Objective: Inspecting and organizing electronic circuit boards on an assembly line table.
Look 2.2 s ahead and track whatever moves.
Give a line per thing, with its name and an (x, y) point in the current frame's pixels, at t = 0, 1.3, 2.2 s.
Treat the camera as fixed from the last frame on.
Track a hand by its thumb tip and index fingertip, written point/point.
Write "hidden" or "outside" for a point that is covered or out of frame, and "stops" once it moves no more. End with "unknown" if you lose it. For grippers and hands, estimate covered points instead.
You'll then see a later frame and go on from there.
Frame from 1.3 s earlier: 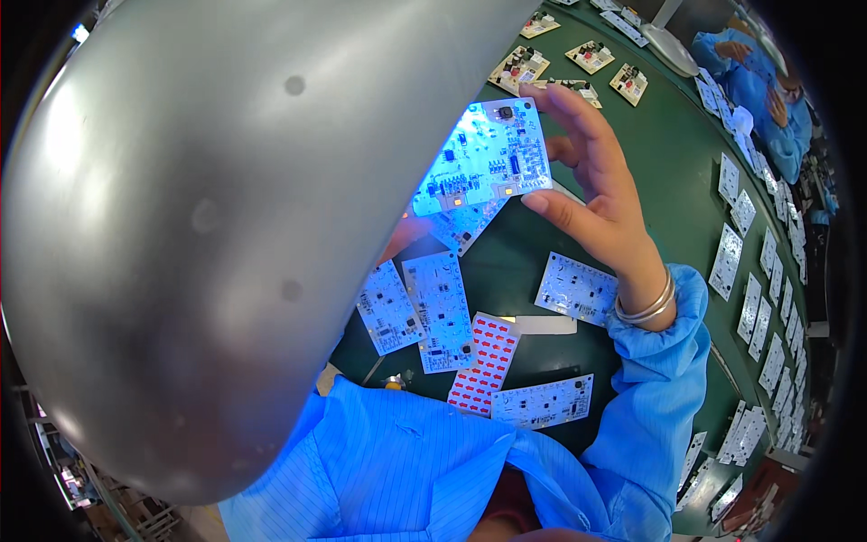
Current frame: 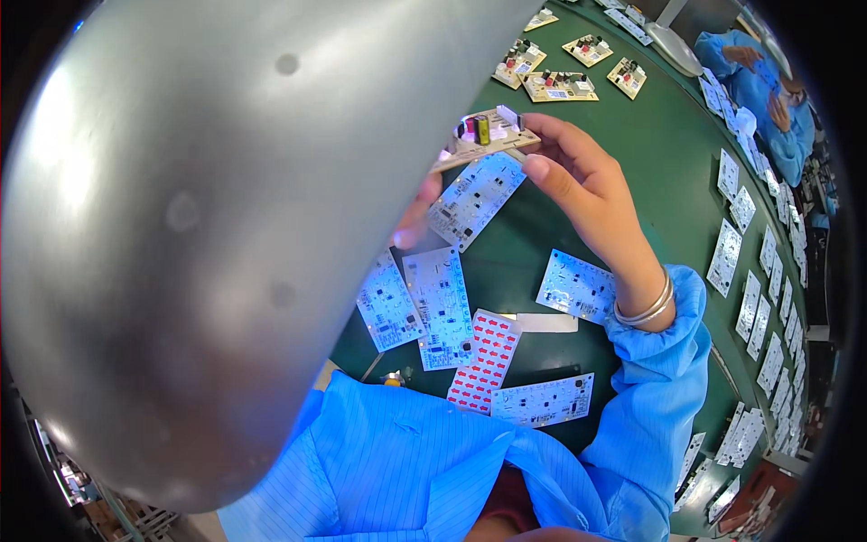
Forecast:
rectangular circuit board with capacitors: (467, 142) (433, 105) (454, 105)
left hand: (374, 115)/(447, 143) (379, 87)/(439, 104) (354, 86)/(437, 106)
right hand: (533, 165)/(526, 125) (488, 153)/(499, 80) (487, 142)/(518, 63)

